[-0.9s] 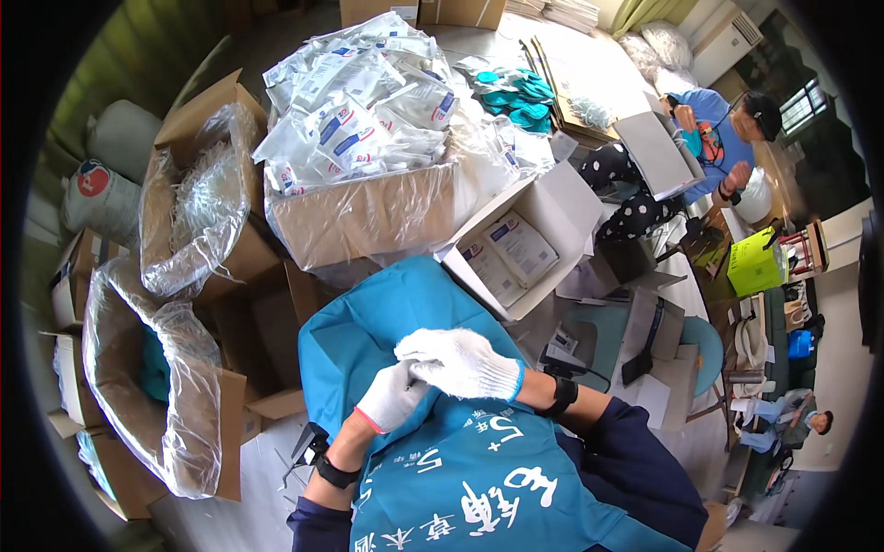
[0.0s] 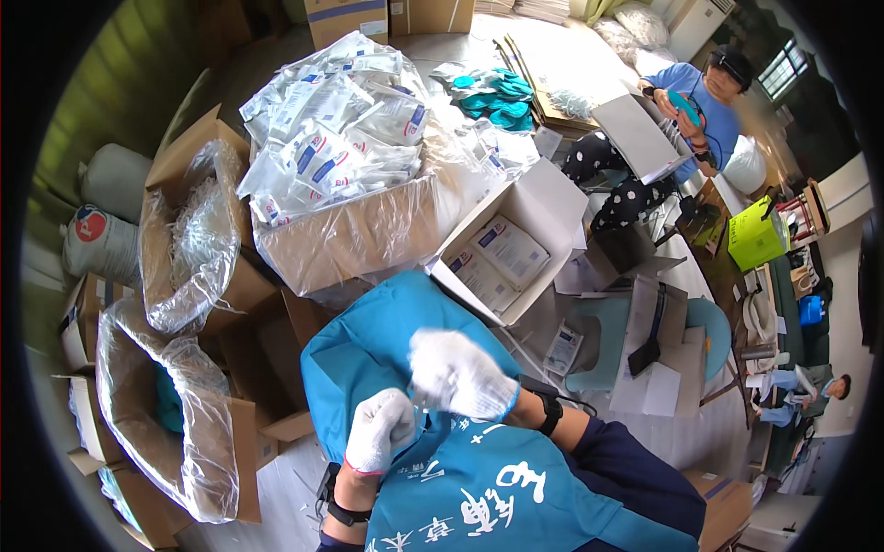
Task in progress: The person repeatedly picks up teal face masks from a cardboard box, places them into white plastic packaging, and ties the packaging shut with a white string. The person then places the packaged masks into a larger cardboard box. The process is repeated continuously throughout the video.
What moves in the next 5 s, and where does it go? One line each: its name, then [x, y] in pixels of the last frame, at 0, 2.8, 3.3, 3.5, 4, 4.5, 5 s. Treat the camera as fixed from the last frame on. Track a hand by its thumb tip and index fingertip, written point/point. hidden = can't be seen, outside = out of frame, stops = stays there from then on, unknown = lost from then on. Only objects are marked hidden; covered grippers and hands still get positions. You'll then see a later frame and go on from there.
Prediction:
left hand: [397, 402]/[398, 427] [317, 362]/[304, 358] [321, 367]/[304, 364] [320, 367]/[303, 365] [316, 379]/[306, 376] stops
right hand: [444, 320]/[453, 341] [443, 341]/[434, 347] [445, 340]/[436, 347] [442, 345]/[434, 352] [447, 362]/[436, 368] [517, 254]/[512, 257] [510, 259]/[516, 236]

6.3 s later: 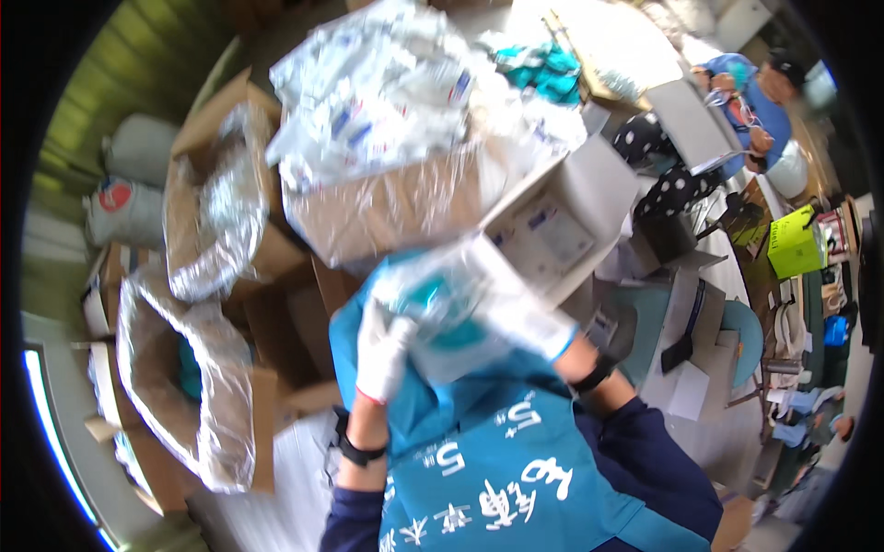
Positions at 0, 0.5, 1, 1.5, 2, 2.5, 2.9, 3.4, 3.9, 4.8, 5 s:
white plastic mask packets: [445, 309] [393, 402] [454, 465] [415, 389] [435, 412] [403, 393] [420, 411] [427, 415] [387, 387] [386, 378] [394, 376]
left hand: [404, 316]/[387, 288] [397, 363]/[415, 360] [361, 359]/[381, 348] [387, 364]/[377, 354] [430, 357]/[426, 360] [485, 429]/[483, 428] [412, 369]/[405, 366] [413, 366]/[408, 368] [351, 398]/[351, 409] [380, 391]/[370, 373] [400, 397]/[389, 381]
right hand: [481, 313]/[467, 293] [433, 361]/[412, 339] [437, 335]/[441, 341] [416, 321]/[412, 320] [424, 344]/[436, 343] [414, 336]/[428, 332] [417, 339]/[420, 338] [403, 344]/[416, 338] [415, 290]/[415, 302] [438, 359]/[425, 360] [445, 356]/[429, 359]

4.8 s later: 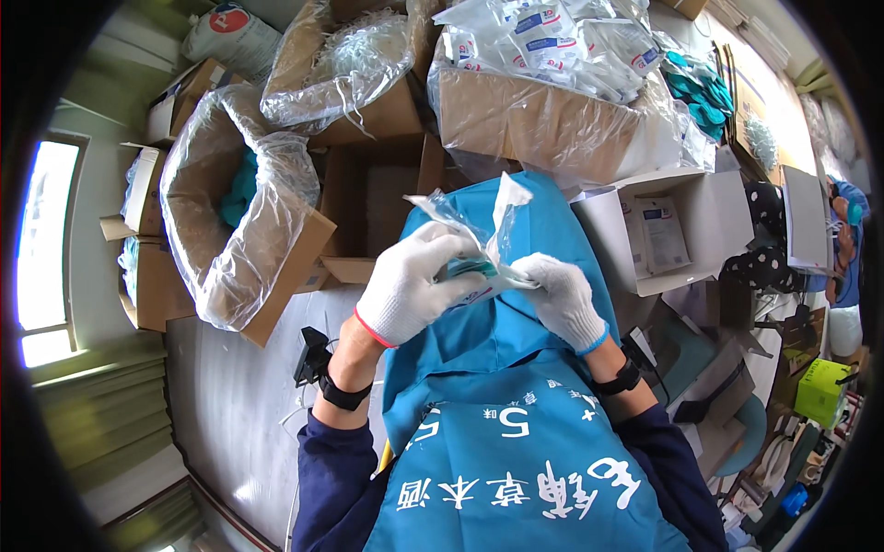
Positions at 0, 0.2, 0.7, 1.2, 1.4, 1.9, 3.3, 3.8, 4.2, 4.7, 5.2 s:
white plastic mask packets: [490, 269] [499, 272] [518, 266] [497, 266] [509, 262] [516, 198] [601, 54] [610, 53] stops
teal face mask: [467, 268] [472, 285] [412, 240] [432, 354] [388, 309] [395, 339] [408, 348] [413, 347] [413, 336] [414, 316] [402, 275]
teal face mask: hidden hidden hidden hidden [501, 279] [416, 245] [430, 278] [433, 267] [434, 249] [507, 161] [408, 264]
bundle of white strings: hidden hidden [460, 202] [357, 332] [370, 299] [401, 223] [399, 266] [407, 264] [409, 297] [519, 192] [466, 249]
left hand: [472, 281]/[475, 256] [486, 299]/[483, 276] [369, 242]/[365, 236] [466, 295]/[464, 286] [488, 309]/[487, 293] [401, 276]/[393, 255] [422, 293]/[418, 277] [423, 290]/[420, 272] [396, 267]/[395, 256] [363, 233]/[369, 211] [331, 225]/[369, 232]
right hand: [527, 284]/[516, 277] [536, 284]/[521, 278] [562, 269]/[551, 264] [554, 268]/[545, 257] [550, 272]/[544, 268] [565, 236]/[563, 228] [599, 96]/[602, 95] [571, 79]/[570, 68] [557, 108]/[556, 90] [530, 220]/[533, 202] [433, 335]/[435, 266]

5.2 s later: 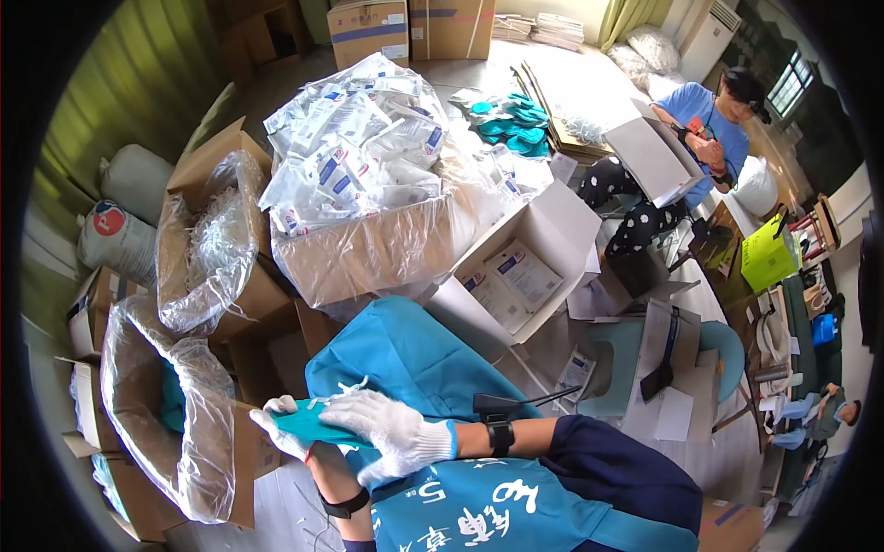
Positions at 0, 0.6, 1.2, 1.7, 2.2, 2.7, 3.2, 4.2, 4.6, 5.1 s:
teal face mask: [315, 431] [332, 383] [312, 381] [337, 379] [320, 454] [320, 396] [299, 376] [370, 439] [228, 432] [166, 412]
teal face mask: [315, 421] [338, 370] [317, 369] [339, 371] [324, 447] [323, 384] [300, 370] [365, 433] [226, 427] [165, 410]
bundle of white strings: [351, 391] [382, 398] [365, 403] [365, 340] [347, 257] [387, 415] [356, 398] [347, 266] [423, 332] [424, 330]
left hand: [250, 412]/[278, 407] [353, 389]/[344, 377] [306, 379]/[324, 370] [365, 362]/[370, 361] [323, 440]/[361, 460] [343, 399]/[368, 416] [279, 376]/[287, 364] [379, 427]/[375, 431] [238, 437]/[239, 435] [319, 381]/[316, 370]
right hand: [358, 465]/[328, 416] [362, 365]/[356, 356] [367, 362]/[370, 386] [364, 299]/[372, 313] [326, 217]/[328, 223] [345, 370]/[338, 364] [348, 345]/[346, 357] [340, 251]/[335, 263] [424, 305]/[413, 300] [431, 297]/[423, 307]

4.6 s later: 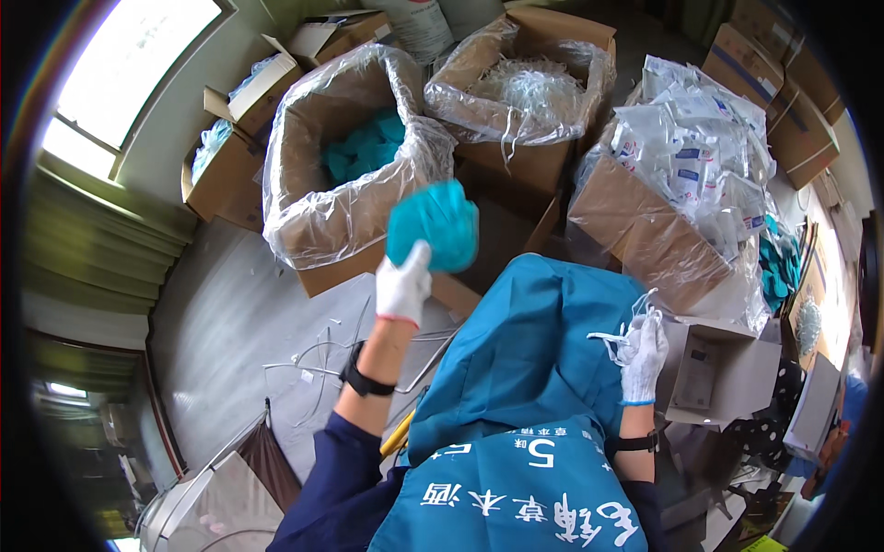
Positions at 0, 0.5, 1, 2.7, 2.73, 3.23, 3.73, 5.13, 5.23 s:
teal face mask: [431, 230] [378, 154] hidden hidden hidden hidden hidden hidden hidden
teal face mask: [435, 225] [379, 152] hidden hidden hidden hidden hidden hidden hidden
bundle of white strings: [628, 331] [637, 332] [641, 329] [626, 356] [625, 356] [623, 356] [614, 320] [630, 341] [621, 359]
left hand: [422, 240]/[422, 239] [540, 278]/[543, 267] [623, 327]/[621, 320] [594, 365]/[581, 380] [593, 365]/[580, 381] [583, 365]/[569, 380] [587, 311]/[584, 333] [570, 375]/[572, 377] [557, 378]/[568, 379]
right hand: [653, 317]/[647, 303] [665, 318]/[655, 319] [664, 313]/[654, 316] [694, 326]/[680, 315] [694, 326]/[681, 316] [713, 336]/[701, 326] [738, 351]/[724, 344] [578, 353]/[574, 345] [564, 364]/[565, 369]

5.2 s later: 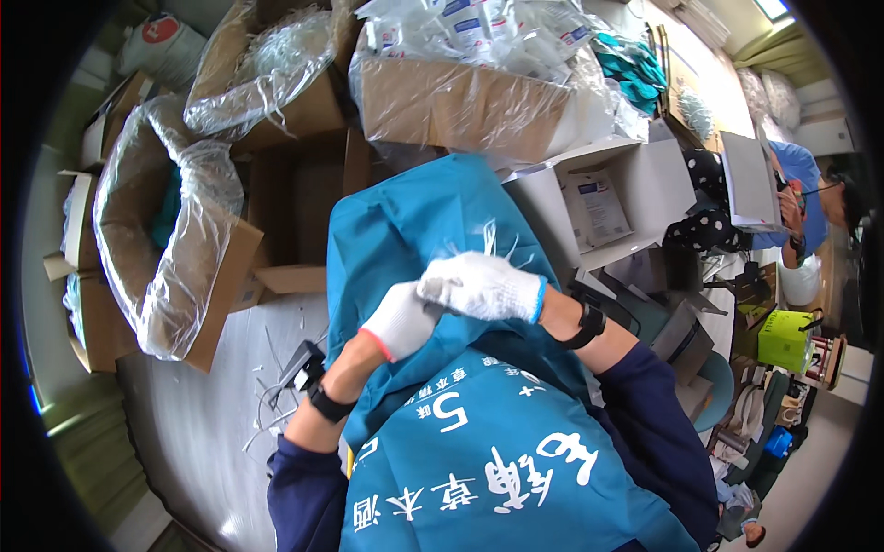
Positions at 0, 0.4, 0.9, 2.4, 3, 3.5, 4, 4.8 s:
bundle of white strings: [489, 246] [476, 267] [467, 355] [501, 289] [489, 295] [492, 301] [480, 297] [464, 271]
left hand: [437, 303]/[449, 296] [441, 326]/[440, 325] [454, 361]/[458, 356] [450, 279]/[445, 270] [470, 270]/[461, 276] [457, 264]/[458, 278] [455, 274]/[451, 285] [454, 291]/[447, 289]
right hand: [422, 291]/[436, 291] [463, 321]/[467, 314] [447, 348]/[474, 364] [497, 230]/[498, 259] [465, 276]/[468, 291] [479, 281]/[484, 289] [474, 292]/[482, 287] [450, 284]/[440, 239]

